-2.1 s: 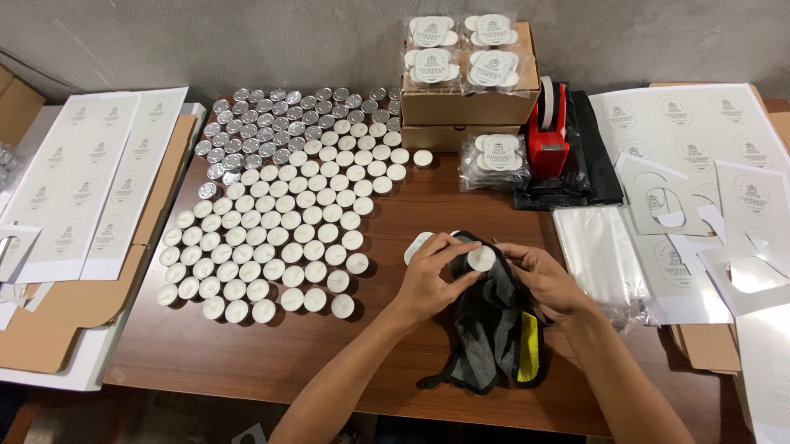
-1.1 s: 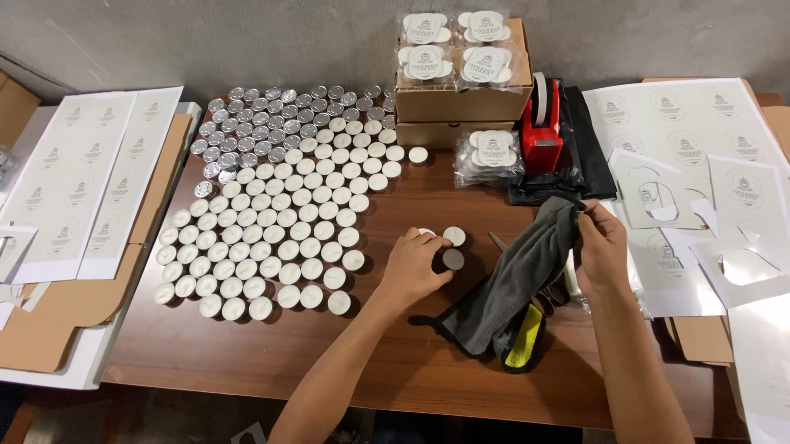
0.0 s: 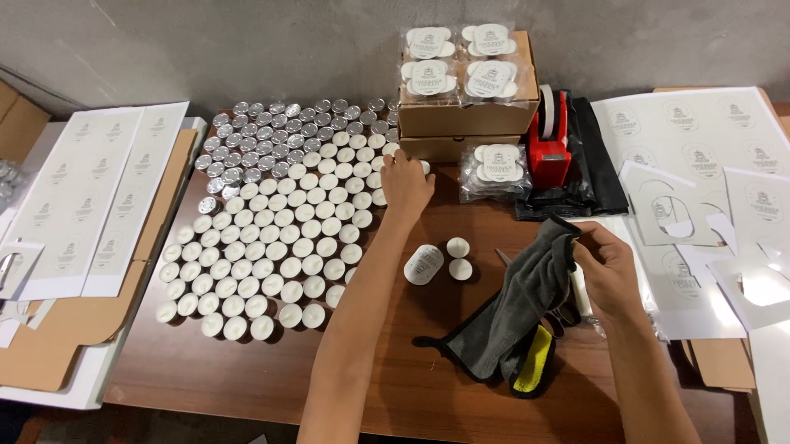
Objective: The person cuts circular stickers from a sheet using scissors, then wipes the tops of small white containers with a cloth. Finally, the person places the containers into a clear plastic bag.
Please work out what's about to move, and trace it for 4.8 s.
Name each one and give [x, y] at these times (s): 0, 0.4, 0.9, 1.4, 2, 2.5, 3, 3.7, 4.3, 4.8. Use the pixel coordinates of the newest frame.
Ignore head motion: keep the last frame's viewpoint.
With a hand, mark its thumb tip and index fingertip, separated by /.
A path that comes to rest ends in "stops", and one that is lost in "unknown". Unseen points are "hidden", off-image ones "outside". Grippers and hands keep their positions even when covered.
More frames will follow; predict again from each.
grey and yellow cloth: [516, 314] [516, 316] [504, 341] [498, 337] [498, 334] [497, 339] [497, 339] [523, 308] [521, 315] [520, 316]
white tealight candle: [460, 269] [460, 269] [460, 269] [460, 269] [460, 269] [460, 269] [460, 269] [460, 269] [479, 273] [491, 281]
white tealight candle: [422, 166] [452, 186] [493, 290] [485, 290] [476, 283] [480, 286] [482, 290] [431, 258] [466, 257] [477, 255]
left hand: [431, 179]/[415, 175] [459, 200]/[449, 179] [487, 296]/[491, 266] [485, 298]/[490, 268] [478, 292]/[478, 264] [482, 293]/[482, 267] [485, 300]/[487, 271] [433, 266]/[430, 235] [464, 266]/[462, 237] [404, 200]/[387, 196]
right hand: [567, 243]/[561, 231] [553, 251]/[543, 234] [506, 287]/[488, 256] [498, 289]/[480, 265] [503, 284]/[492, 264] [496, 294]/[486, 264] [491, 302]/[474, 273] [591, 238]/[592, 225] [562, 247]/[566, 232] [566, 251]/[565, 235]

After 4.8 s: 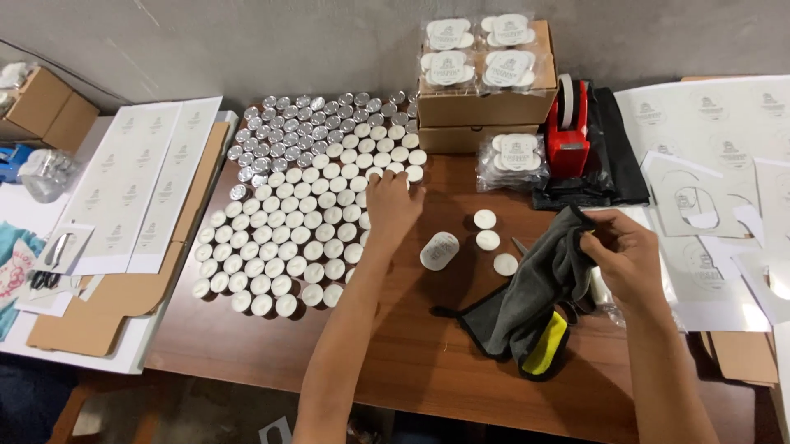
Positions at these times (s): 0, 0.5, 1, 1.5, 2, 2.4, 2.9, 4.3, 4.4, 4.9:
grey and yellow cloth: [533, 300] [532, 302] [522, 318] [519, 320] [517, 318] [517, 319] [517, 320] [552, 295] [540, 314] [551, 309]
white tealight candle: [413, 174] [429, 181] [521, 252] [501, 258] [497, 259] [497, 259] [494, 258] [480, 246] stops
left hand: [422, 187]/[406, 183] [432, 189]/[416, 180] [512, 271]/[521, 237] [501, 273]/[505, 242] [497, 272]/[502, 243] [496, 273]/[502, 243] [495, 272]/[500, 243] [482, 266]/[472, 225] [482, 259]/[466, 222] [472, 243]/[479, 235]
right hand: [582, 236]/[581, 221] [575, 238]/[574, 222] [531, 258]/[513, 229] [518, 267]/[511, 266] [512, 264]/[500, 232] [514, 272]/[499, 248] [520, 265]/[509, 249] [644, 268]/[633, 241] [615, 306]/[585, 289] [532, 325]/[525, 321]

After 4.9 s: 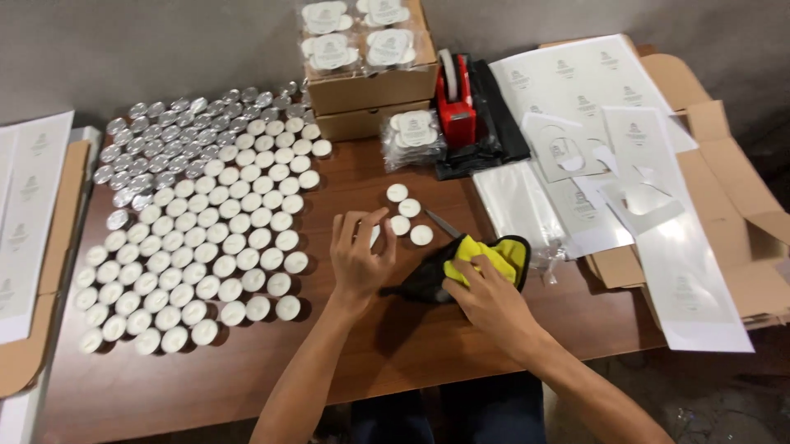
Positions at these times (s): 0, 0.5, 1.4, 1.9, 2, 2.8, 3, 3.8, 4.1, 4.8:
grey and yellow cloth: [469, 268] [629, 312] [630, 322] stops
clear plastic bag: hidden hidden hidden hidden hidden hidden hidden [534, 219] [535, 220] [602, 274]
left hand: [385, 221]/[389, 212] [363, 215]/[367, 209] [517, 227]/[523, 211] [520, 224]/[526, 211] [518, 224]/[524, 211] [514, 227]/[520, 213] [515, 227]/[520, 212] [521, 232]/[519, 213] [532, 254]/[518, 214] [527, 248]/[513, 213]
right hand: [456, 286]/[449, 284] [601, 323]/[608, 300] [552, 257]/[552, 249] [559, 257]/[556, 251] [559, 254]/[557, 249] [553, 247]/[558, 256] [553, 252]/[551, 244] [561, 258]/[565, 253] [556, 255]/[561, 252] [660, 292]/[660, 283]

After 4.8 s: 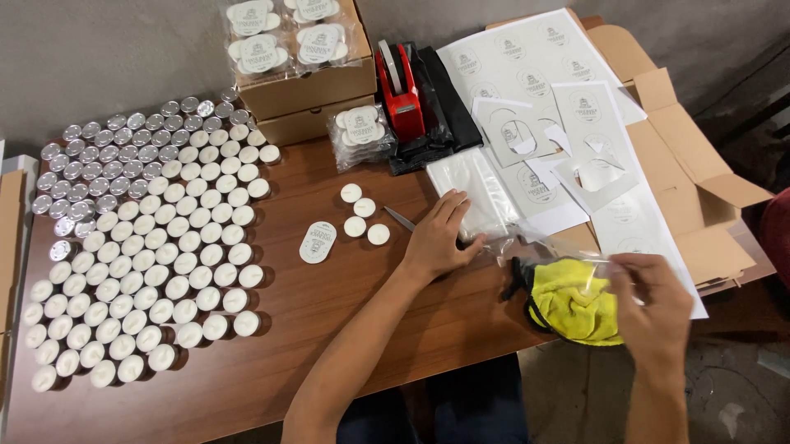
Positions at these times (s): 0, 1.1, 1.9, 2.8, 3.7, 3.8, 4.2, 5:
black-handled scissors: [415, 229] [415, 229] [415, 229] [457, 209] [483, 196] stops
clear plastic bag: [558, 257] [355, 252] [334, 230] [326, 221] [328, 234] [330, 232] [341, 218] [342, 231]
left hand: [484, 237]/[468, 202] [311, 252]/[347, 216] [306, 220]/[310, 217] [295, 215]/[303, 218] [307, 220]/[311, 224] [310, 219]/[315, 223] [323, 241]/[319, 196] [318, 227]/[320, 201]
right hand: [613, 270]/[612, 260] [386, 218]/[378, 219] [388, 207]/[385, 214] [442, 197]/[448, 188] [357, 227]/[359, 223] [356, 222]/[357, 226] [378, 205]/[373, 215] [372, 231]/[363, 217]

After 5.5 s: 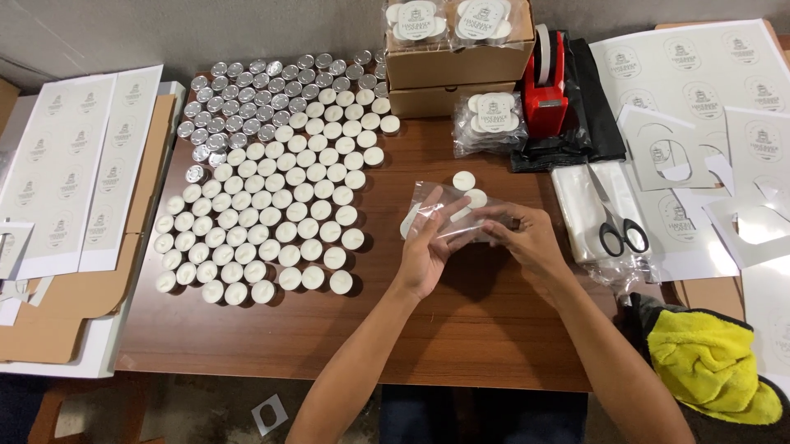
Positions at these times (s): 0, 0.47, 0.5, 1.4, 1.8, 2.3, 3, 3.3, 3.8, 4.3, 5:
white tealight candle: [483, 231] [483, 231] [483, 231] [483, 231] [483, 231] [483, 231] [483, 231] [483, 231] [483, 231] [483, 231] [529, 202]
clear plastic bag: [457, 217] [451, 216] [451, 216] [463, 220] [468, 223] [468, 222] [475, 221] [473, 227] [470, 226] [451, 206] [448, 207]
left hand: [435, 212]/[438, 188] [413, 206]/[422, 178] [409, 204]/[421, 178] [424, 204]/[444, 189] [424, 203]/[447, 189] [426, 203]/[449, 190] [436, 211]/[457, 199] [430, 204]/[455, 192] [430, 204]/[451, 191] [408, 196]/[424, 182] [428, 207]/[429, 195]
right hand: [478, 224]/[476, 209] [477, 222]/[476, 211] [476, 224]/[476, 212] [501, 213]/[488, 206] [499, 215]/[487, 211] [501, 227]/[496, 210] [489, 233]/[481, 211] [487, 248]/[480, 219] [490, 247]/[480, 208] [507, 230]/[507, 212] [521, 218]/[526, 183]

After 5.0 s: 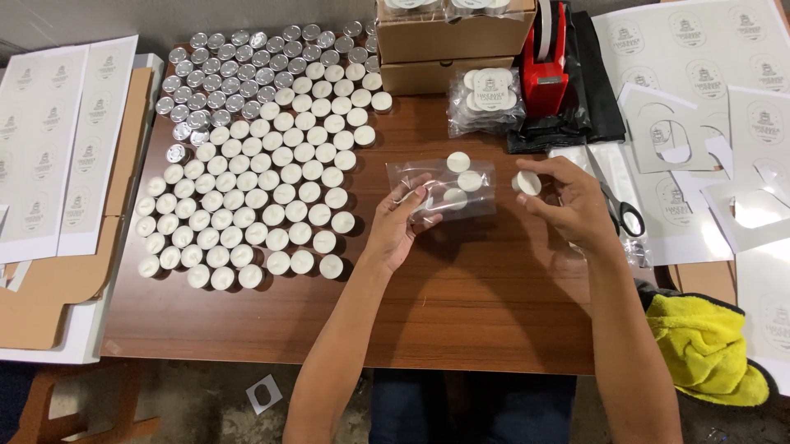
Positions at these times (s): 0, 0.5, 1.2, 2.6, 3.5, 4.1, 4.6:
white tealight candle: [527, 184] [522, 199] [523, 197] [507, 198] [503, 196] [464, 203] [449, 199]
clear plastic bag: [443, 189] [445, 193] [450, 201] [477, 214] [488, 219] [493, 213] [485, 208]
left hand: [422, 189]/[423, 175] [423, 189]/[428, 175] [428, 190]/[435, 180] [443, 200]/[467, 195] [450, 204]/[470, 196] [458, 214]/[462, 205] [454, 207]/[457, 197]
right hand: [518, 200]/[524, 164] [513, 219]/[506, 188] [517, 213]/[504, 184] [500, 219]/[510, 182] [513, 207]/[505, 177] [525, 187]/[523, 155] [522, 186]/[520, 158]

